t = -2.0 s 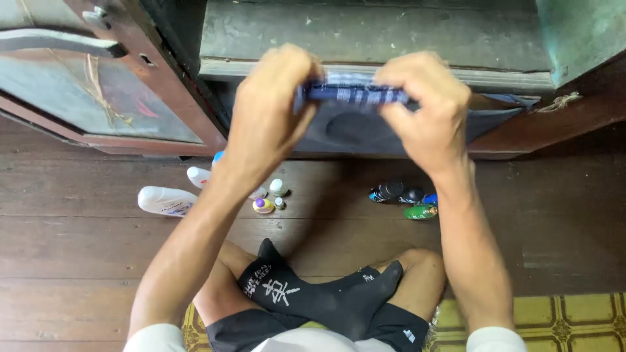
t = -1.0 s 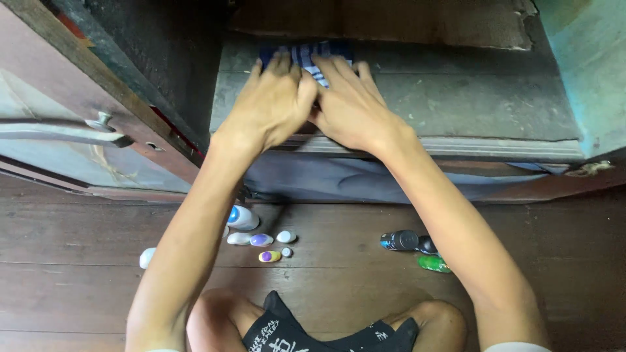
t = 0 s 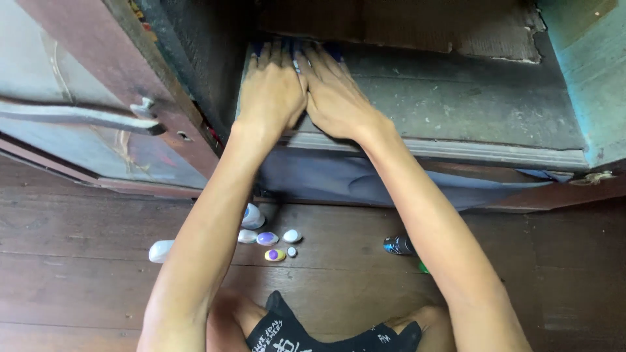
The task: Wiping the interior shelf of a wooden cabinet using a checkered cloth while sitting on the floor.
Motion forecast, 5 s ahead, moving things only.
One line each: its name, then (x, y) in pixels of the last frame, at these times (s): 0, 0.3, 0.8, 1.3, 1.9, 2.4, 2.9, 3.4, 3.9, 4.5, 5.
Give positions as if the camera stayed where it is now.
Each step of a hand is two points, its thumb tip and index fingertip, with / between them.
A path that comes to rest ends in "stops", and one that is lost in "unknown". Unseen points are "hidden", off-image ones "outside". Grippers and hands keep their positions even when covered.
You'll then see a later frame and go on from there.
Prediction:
blue and white checkered cloth: (297, 65) (298, 71) (298, 87) (291, 73) (286, 68) (292, 97) (292, 58) (297, 122) (301, 59) (305, 146) (309, 153)
left hand: (299, 74)/(291, 58) (294, 80)/(289, 47) (285, 103)/(281, 74) (283, 84)/(275, 59) (286, 90)/(284, 61) (293, 99)/(278, 73) (280, 63)/(285, 51) (284, 132)/(280, 123) (283, 66)/(293, 48) (289, 157)/(293, 134) (278, 69)/(275, 57)
right hand: (299, 80)/(297, 52) (303, 95)/(293, 56) (290, 107)/(286, 78) (284, 87)/(278, 72) (290, 82)/(295, 84) (292, 102)/(294, 103) (293, 65)/(294, 62) (297, 132)/(290, 124) (308, 65)/(296, 50) (310, 158)/(303, 135) (287, 69)/(283, 72)

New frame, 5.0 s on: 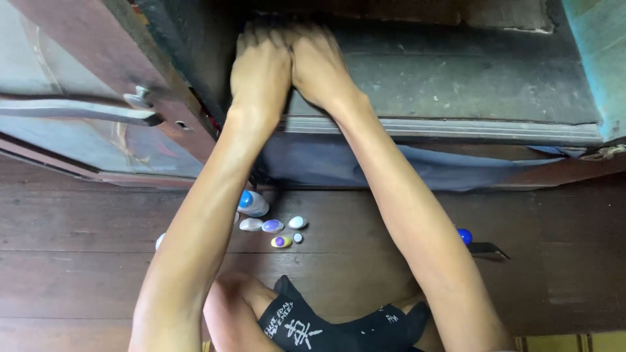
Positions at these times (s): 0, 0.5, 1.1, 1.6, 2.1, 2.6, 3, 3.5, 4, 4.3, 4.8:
blue and white checkered cloth: (313, 138) (319, 145) (324, 55) (308, 58) (317, 63) (373, 105) (390, 48) (441, 115) (433, 96) (470, 128) (465, 95)
left hand: (276, 50)/(272, 38) (298, 108)/(294, 89) outside (286, 72)/(294, 31) (289, 63)/(299, 49) (354, 109)/(361, 93) (368, 46)/(373, 36) (417, 117)/(421, 107) (415, 100)/(410, 95) (439, 129)/(450, 124) (448, 101)/(450, 86)
right hand: (286, 50)/(282, 53) (318, 109)/(309, 89) outside (308, 76)/(305, 31) (311, 78)/(308, 39) (372, 113)/(374, 94) (390, 47)/(386, 36) (440, 125)/(435, 102) (430, 108)/(432, 80) (490, 132)/(474, 112) (466, 101)/(466, 75)

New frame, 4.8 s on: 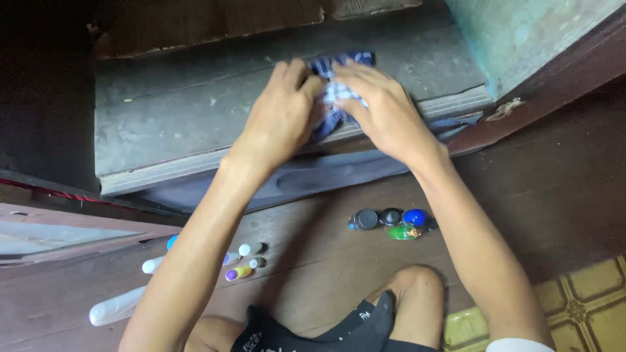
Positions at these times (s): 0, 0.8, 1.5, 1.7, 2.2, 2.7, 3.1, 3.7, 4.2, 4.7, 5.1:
blue and white checkered cloth: (335, 94) (373, 133) (405, 123) (420, 61) (444, 67) (457, 103) (384, 123) (323, 142) (258, 188) (195, 204) (162, 208)
left hand: (322, 104)/(319, 89) (355, 145)/(354, 137) (382, 138)/(387, 120) (382, 68)/(399, 58) (421, 80)/(437, 58) (426, 98)/(451, 80) (347, 134)/(372, 119) (293, 150)/(318, 131) (228, 196)/(248, 177) (163, 220)/(183, 196) (134, 225)/(144, 204)
right hand: (336, 101)/(329, 74) (372, 147)/(370, 114) (410, 136)/(409, 108) (433, 70)/(424, 34) (476, 82)/(453, 61) (471, 103)/(476, 87) (388, 135)/(390, 120) (331, 145)/(333, 130) (266, 189)/(257, 175) (201, 206)/(199, 192) (159, 213)/(156, 197)

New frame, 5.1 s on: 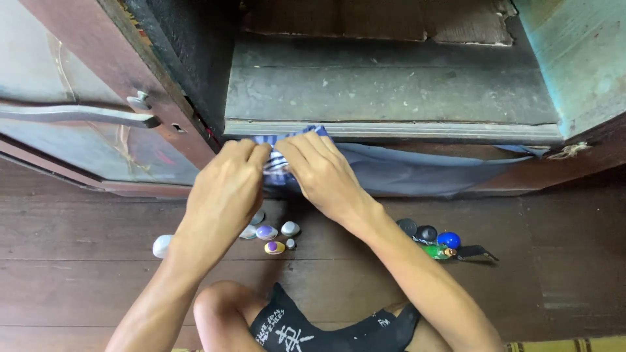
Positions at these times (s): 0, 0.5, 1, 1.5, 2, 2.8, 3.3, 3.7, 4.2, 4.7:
blue and white checkered cloth: (279, 159) (287, 126) (285, 74) (270, 163) (277, 178) (303, 128) (338, 70) (353, 165) (363, 82) (405, 93)
left hand: (251, 168)/(262, 154) (266, 136)/(273, 121) (265, 65)/(269, 65) (238, 173)/(242, 171) (250, 180)/(255, 174) (276, 131)/(286, 130) (308, 64)/(322, 55) (329, 167)/(334, 161) (348, 87)/(348, 83) (374, 96)/(385, 90)
right hand: (282, 160)/(280, 148) (289, 130)/(286, 115) (291, 70)/(276, 70) (264, 170)/(261, 157) (277, 178)/(276, 166) (307, 136)/(301, 115) (336, 66)/(337, 48) (355, 165)/(352, 155) (367, 87)/(366, 74) (411, 95)/(412, 74)

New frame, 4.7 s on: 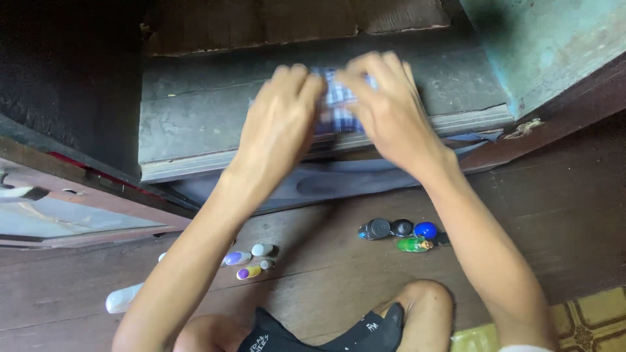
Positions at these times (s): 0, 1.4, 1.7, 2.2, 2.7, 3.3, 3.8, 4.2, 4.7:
blue and white checkered cloth: (335, 100) (402, 180) (403, 76) (431, 156) (436, 109) (452, 60) (513, 143) (464, 146) (347, 192)
left hand: (303, 107)/(310, 101) (375, 184)/(374, 175) (377, 82)/(385, 83) (402, 159)/(415, 153) (411, 116)/(414, 111) (432, 67)/(439, 60) (490, 139)/(505, 129) (440, 140)/(451, 133) (319, 197)/(330, 188)
right hand: (342, 100)/(336, 78) (410, 177)/(404, 164) (414, 82)/(401, 60) (453, 152)/(435, 143) (439, 119)/(433, 104) (463, 73)/(456, 57) (525, 146)/(522, 124) (470, 150)/(465, 135) (360, 193)/(346, 183)

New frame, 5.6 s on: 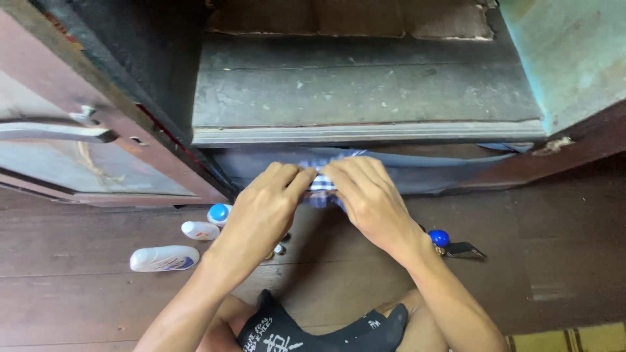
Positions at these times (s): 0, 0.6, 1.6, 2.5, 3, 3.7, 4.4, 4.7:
blue and white checkered cloth: (322, 181) (282, 148) (254, 67) (257, 140) (255, 70) (270, 99) (238, 103) (283, 122)
left hand: (298, 185)/(310, 179) (258, 155)/(270, 145) (238, 59)/(238, 46) (235, 138)/(233, 134) (240, 68)/(239, 65) (248, 82)/(247, 82) (227, 127)/(228, 125) (261, 121)/(259, 117)
right hand: (329, 184)/(324, 173) (292, 156)/(288, 144) (248, 60)/(234, 42) (253, 138)/(249, 123) (250, 68)/(234, 64) (264, 92)/(257, 75) (239, 129)/(234, 121) (283, 123)/(275, 108)

